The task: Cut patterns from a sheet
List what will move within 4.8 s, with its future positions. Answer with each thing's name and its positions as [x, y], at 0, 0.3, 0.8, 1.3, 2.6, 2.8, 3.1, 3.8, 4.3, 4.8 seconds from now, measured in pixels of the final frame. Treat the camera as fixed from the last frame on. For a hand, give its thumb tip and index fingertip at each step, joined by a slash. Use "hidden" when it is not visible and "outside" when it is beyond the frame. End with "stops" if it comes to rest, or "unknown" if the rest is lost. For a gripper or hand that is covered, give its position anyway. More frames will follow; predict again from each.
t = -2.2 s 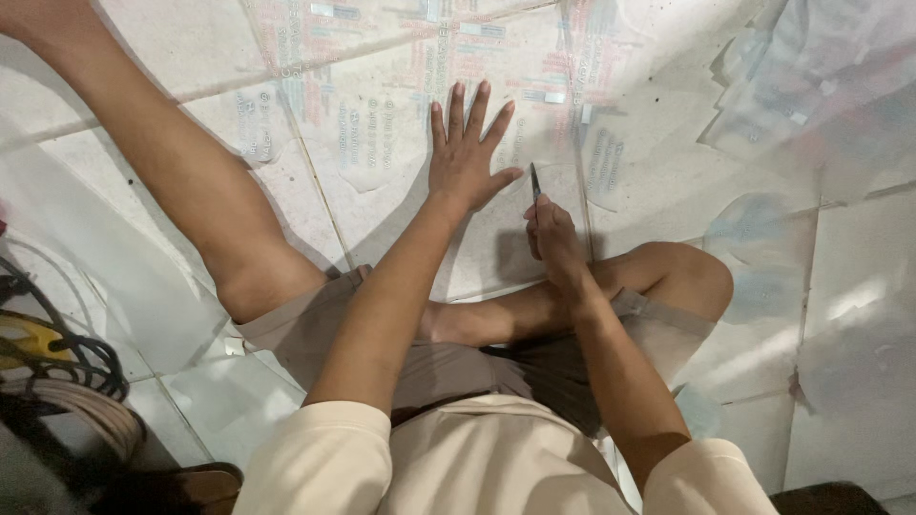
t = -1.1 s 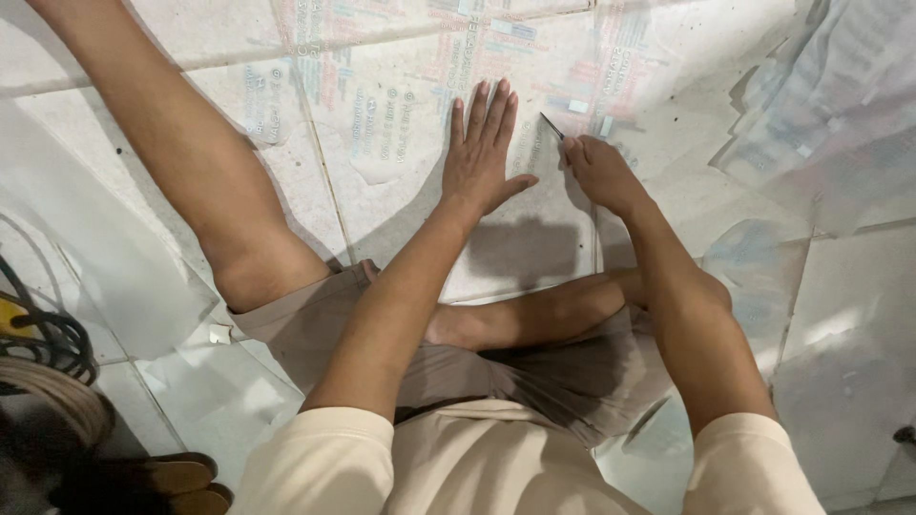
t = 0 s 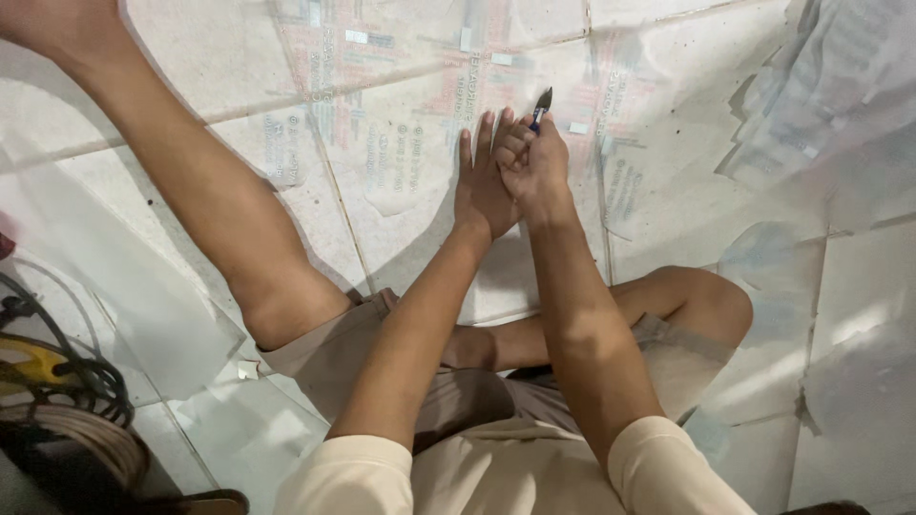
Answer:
blue-handled thread snips: [541, 112] [552, 99] [555, 106] [564, 60] [471, 213] [466, 210] [460, 201] [444, 153] [438, 139] [407, 140]
left hand: [531, 188]/[519, 122] [545, 200]/[520, 124] [538, 106]/[543, 54] [539, 107]/[546, 56] [438, 179]/[424, 130] [441, 183]/[424, 131] [444, 188]/[415, 126] [445, 186]/[399, 120] [442, 187]/[380, 120] [434, 178]/[381, 121]
right hand: [545, 114]/[528, 123] [564, 96]/[543, 123] [567, 105]/[548, 137] [573, 60]/[553, 92] [479, 212]/[464, 240] [474, 212]/[461, 239] [469, 202]/[456, 231] [453, 150]/[462, 185] [446, 137]/[470, 166] [418, 135]/[413, 168]

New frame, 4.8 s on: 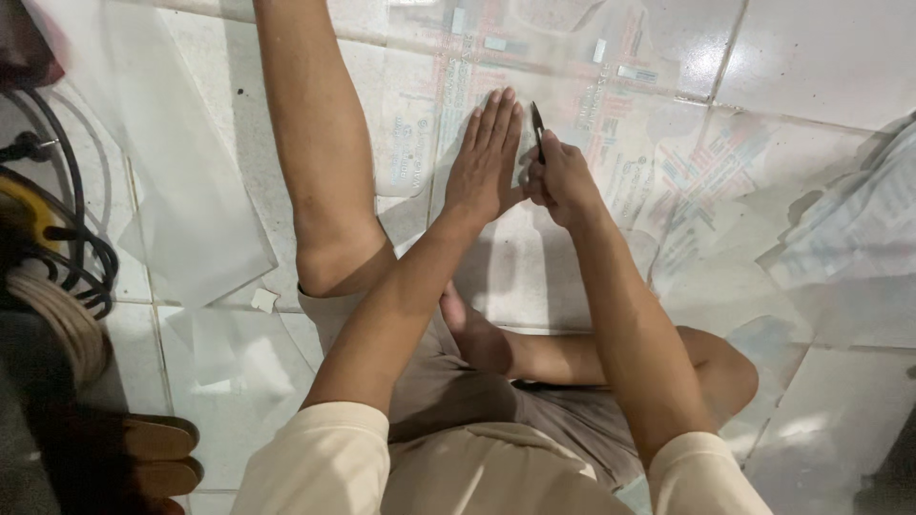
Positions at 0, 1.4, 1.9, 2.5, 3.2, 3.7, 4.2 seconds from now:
blue-handled thread snips: [538, 132] [686, 138] [608, 249] [709, 296] [693, 261] [664, 271] [666, 248]
clear printed pattern sheet: [472, 79] [465, 66] [490, 72] [478, 74] [450, 58] stops
clear cross-shaped printed cutout: [708, 179] [708, 179] [708, 179] [708, 179] [698, 153] [675, 139] [653, 138]
left hand: [541, 176]/[518, 104] [523, 167]/[526, 77] [565, 217]/[576, 176] [562, 194]/[567, 146] [668, 230]/[688, 191] [673, 214]/[699, 178] [668, 216]/[694, 177]
right hand: [548, 131]/[534, 160] [688, 156]/[669, 163] [619, 264]/[600, 272] [709, 310]/[687, 304] [694, 274]/[707, 251] [671, 273]/[649, 285] [670, 256]/[653, 267]

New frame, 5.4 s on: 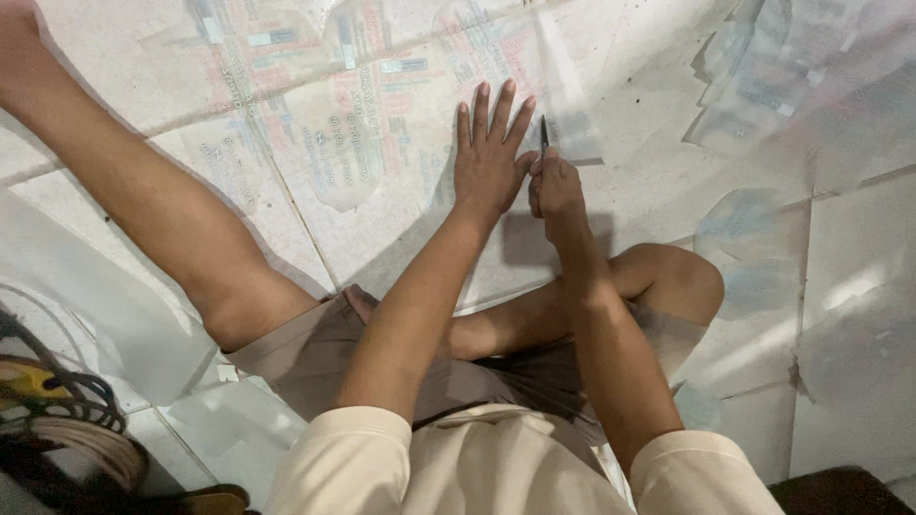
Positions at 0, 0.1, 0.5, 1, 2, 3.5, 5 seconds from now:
blue-handled thread snips: [544, 142] [544, 137] [545, 131] [556, 115] [659, 184] [732, 193] [509, 199]
clear cross-shaped printed cutout: [494, 64] [494, 64] [494, 64] [494, 64] [494, 64] [641, 149] hidden
clear cross-shaped printed cutout: [375, 83] [375, 83] [375, 83] [375, 83] [375, 83] [375, 83] [394, 125]
small clear plastic cutout: hidden hidden hidden [573, 109] [618, 164] hidden hidden
left hand: [536, 151]/[531, 98] [538, 151]/[530, 98] [515, 156]/[528, 100] [528, 148]/[526, 100] [499, 251]/[486, 205] [459, 263]/[449, 217] [361, 224]/[327, 182]
right hand: [547, 154]/[539, 173] [552, 142]/[530, 167] [553, 130]/[535, 147] [565, 114]/[543, 125] [637, 188]/[641, 189] [708, 195]/[711, 194] [482, 209]/[478, 216]

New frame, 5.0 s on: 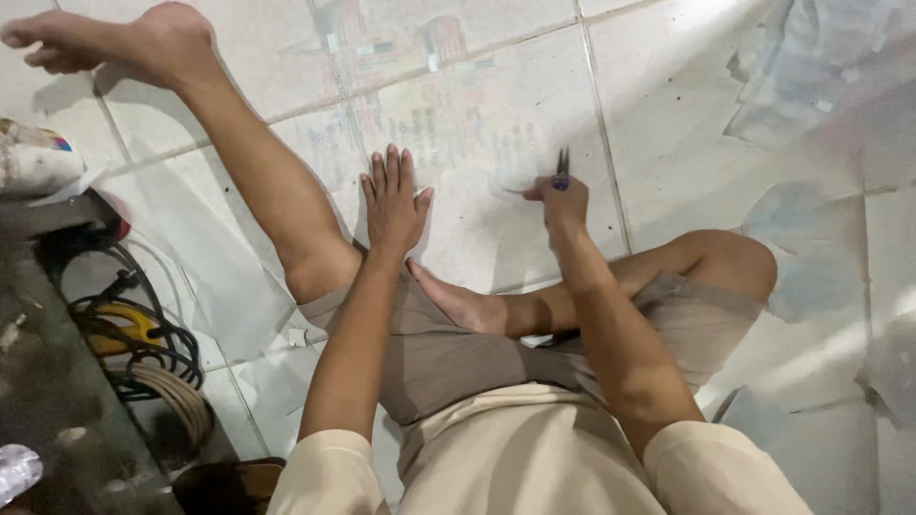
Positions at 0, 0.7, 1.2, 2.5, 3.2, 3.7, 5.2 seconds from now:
blue-handled thread snips: [563, 172] [577, 231] [576, 203] [564, 170] [572, 132] [672, 166] [665, 269]
clear cross-shaped printed cutout: [465, 107] [519, 114] [510, 113] stops
left hand: [430, 189]/[406, 153] [530, 180]/[525, 138] [553, 167]/[552, 125] [555, 174]/[552, 122] [549, 172]/[551, 123] [551, 172]/[538, 126] [517, 261]/[507, 219]
right hand: [537, 182]/[533, 187] [579, 219]/[564, 224] [585, 203]/[570, 219] [572, 171]/[562, 194] [577, 131]/[560, 141] [662, 167]/[652, 176] [647, 269]/[651, 257]

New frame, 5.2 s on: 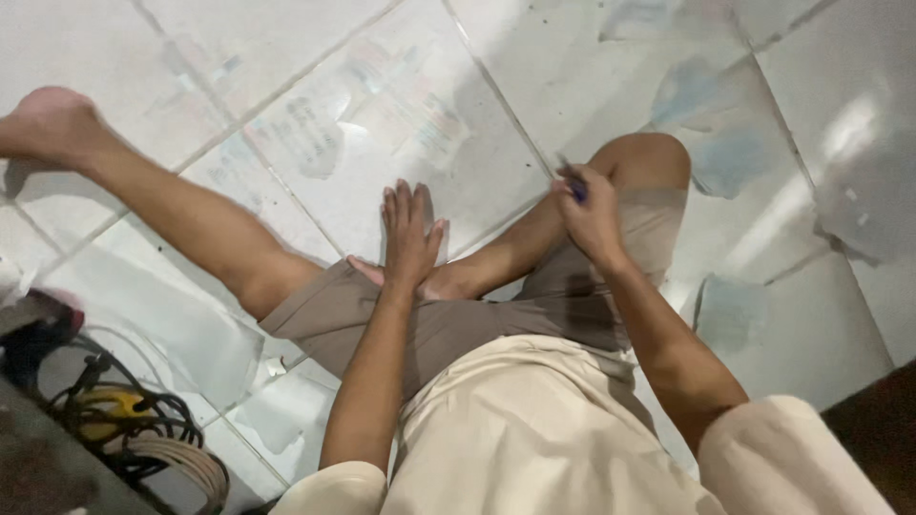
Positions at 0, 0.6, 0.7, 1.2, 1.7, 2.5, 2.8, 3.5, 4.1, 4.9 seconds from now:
blue-handled thread snips: [574, 182] [500, 100] [580, 73] outside [844, 146] [436, 176] [436, 158] [433, 154] [414, 144] [400, 130]
clear printed pattern sheet: [229, 114] [229, 114] [229, 114] [229, 114] [229, 114] [235, 124] [307, 108] [353, 107] [340, 122] [340, 122]
clear cross-shaped printed cutout: [401, 100] [426, 91] [502, 74] [912, 176] hidden hidden hidden hidden hidden hidden
left hand: [443, 223]/[420, 186] [442, 214]/[418, 177] [441, 212]/[418, 176] [378, 186]/[345, 159] [353, 198]/[312, 169] [341, 173]/[297, 151] [386, 140]/[354, 109] [384, 124]/[351, 87] [394, 133]/[354, 88] [393, 136]/[351, 88]
right hand: [558, 187]/[558, 176] [492, 112]/[496, 108] [572, 82]/[568, 82] [906, 242]/[911, 238] [823, 151]/[826, 141] [443, 181]/[439, 183] [443, 162]/[441, 164] [439, 146]/[432, 172] [421, 139]/[423, 165] [406, 121]/[413, 151]

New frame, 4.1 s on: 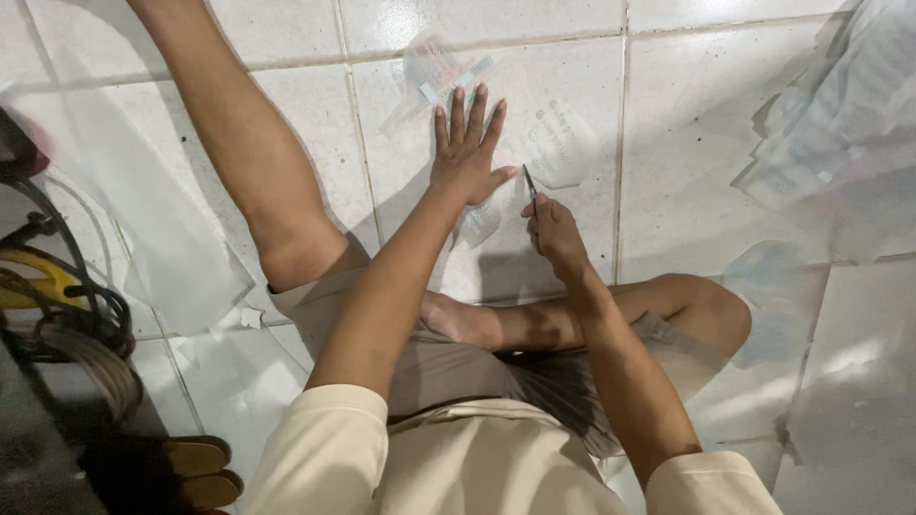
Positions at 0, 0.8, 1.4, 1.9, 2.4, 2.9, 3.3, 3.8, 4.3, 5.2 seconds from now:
blue-handled thread snips: [531, 192] [526, 171] [512, 149] [528, 105] [707, 58] [898, 287] outside [822, 423] [516, 254] [513, 240]
clear printed pattern sheet: [479, 122] [479, 122] [479, 122] [479, 122] [479, 122] [479, 122] [479, 122] [479, 122] [465, 134] [491, 133]
rounded clear cutout with text: hidden hidden hidden [586, 91] [617, 67] [786, 252] [756, 495] hidden hidden hidden
left hand: [516, 168]/[502, 101] [514, 171]/[501, 101] [515, 163]/[497, 102] [511, 172]/[499, 101] [517, 173]/[503, 104] [508, 165]/[499, 106] [482, 216]/[470, 166] [436, 194]/[432, 145] [468, 214]/[456, 165] [493, 237]/[490, 155]
right hand: [542, 193]/[527, 215] [537, 168]/[525, 197] [522, 147]/[506, 173] [538, 101]/[509, 111] [683, 50]/[685, 66] [860, 269]/[852, 283] outside [807, 428]/[792, 414] [523, 262]/[507, 261] [524, 237]/[515, 263]

